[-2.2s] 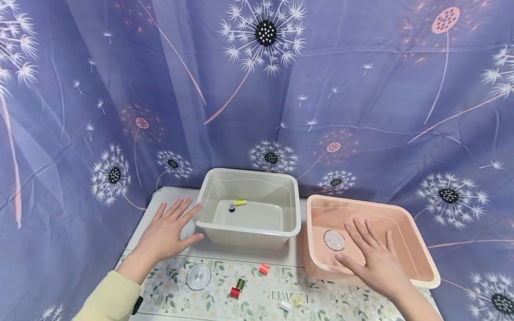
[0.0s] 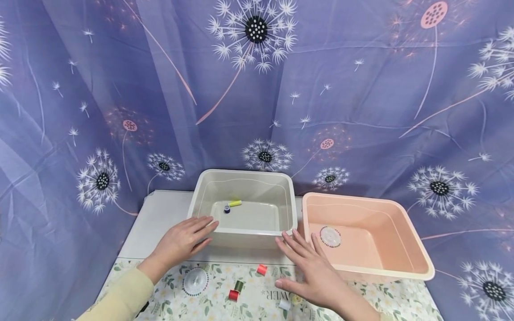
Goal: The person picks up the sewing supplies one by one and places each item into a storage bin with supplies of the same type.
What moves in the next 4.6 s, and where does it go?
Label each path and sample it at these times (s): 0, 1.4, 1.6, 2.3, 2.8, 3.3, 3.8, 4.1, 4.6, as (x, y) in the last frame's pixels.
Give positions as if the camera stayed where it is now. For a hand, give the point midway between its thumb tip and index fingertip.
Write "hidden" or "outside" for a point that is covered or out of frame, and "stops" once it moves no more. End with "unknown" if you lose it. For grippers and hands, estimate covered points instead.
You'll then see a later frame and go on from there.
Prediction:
right hand: (279, 261) (265, 274) (262, 277) (243, 290) (237, 292) (233, 293) stops

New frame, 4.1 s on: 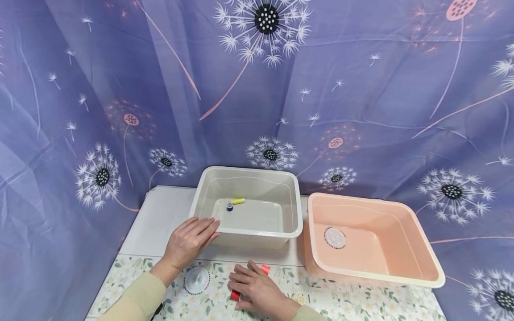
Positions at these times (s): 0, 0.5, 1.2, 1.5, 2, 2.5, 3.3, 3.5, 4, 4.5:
dark red thread spool: (235, 295) (235, 295) (234, 296) (232, 295) (233, 291) (234, 290) (237, 276) (238, 269) (241, 251) (245, 231)
right hand: (233, 296) (233, 296) (234, 296) (232, 296) (233, 290) (235, 290) (237, 275) (238, 267) (242, 249) (246, 230)

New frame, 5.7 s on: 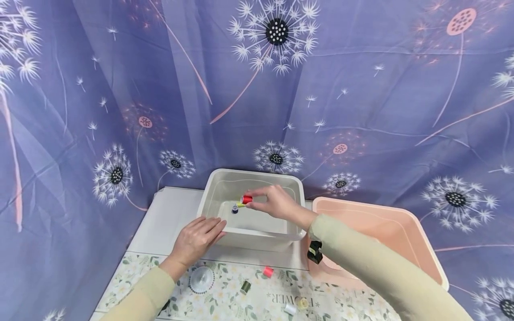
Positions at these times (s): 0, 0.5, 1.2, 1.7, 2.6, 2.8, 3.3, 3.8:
dark red thread spool: (247, 199) (244, 193) (246, 193) (246, 194) (248, 213) stops
right hand: (248, 202) (244, 196) (247, 197) (248, 198) (251, 195) (251, 196) (251, 207) (258, 216)

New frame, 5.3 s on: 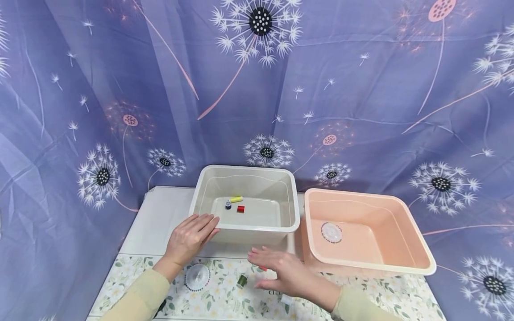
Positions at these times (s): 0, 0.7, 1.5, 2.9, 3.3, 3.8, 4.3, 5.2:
olive green thread spool: (242, 281) (242, 281) (242, 281) (242, 278) (244, 276) (243, 267) (249, 242) (257, 209)
right hand: (253, 273) (249, 276) (240, 278) (241, 279) (241, 277) (241, 267) (248, 242) (255, 209)

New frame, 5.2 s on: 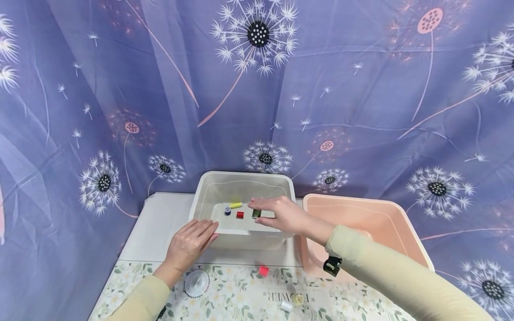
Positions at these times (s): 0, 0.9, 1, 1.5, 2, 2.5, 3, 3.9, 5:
olive green thread spool: (256, 213) (252, 194) (251, 193) (249, 193) (247, 194) (248, 196) (276, 218) stops
right hand: (254, 214) (249, 196) (249, 194) (246, 195) (245, 197) (248, 198) (250, 198) (258, 200) (263, 245)

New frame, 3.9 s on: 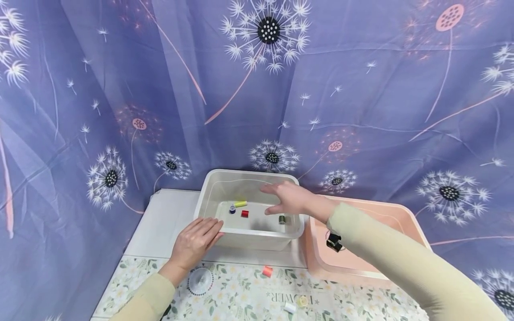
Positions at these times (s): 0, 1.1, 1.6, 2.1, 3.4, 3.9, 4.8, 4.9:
right hand: (265, 200) (269, 246) (266, 263) (267, 276) (274, 277) (275, 275) (271, 272) (270, 272)

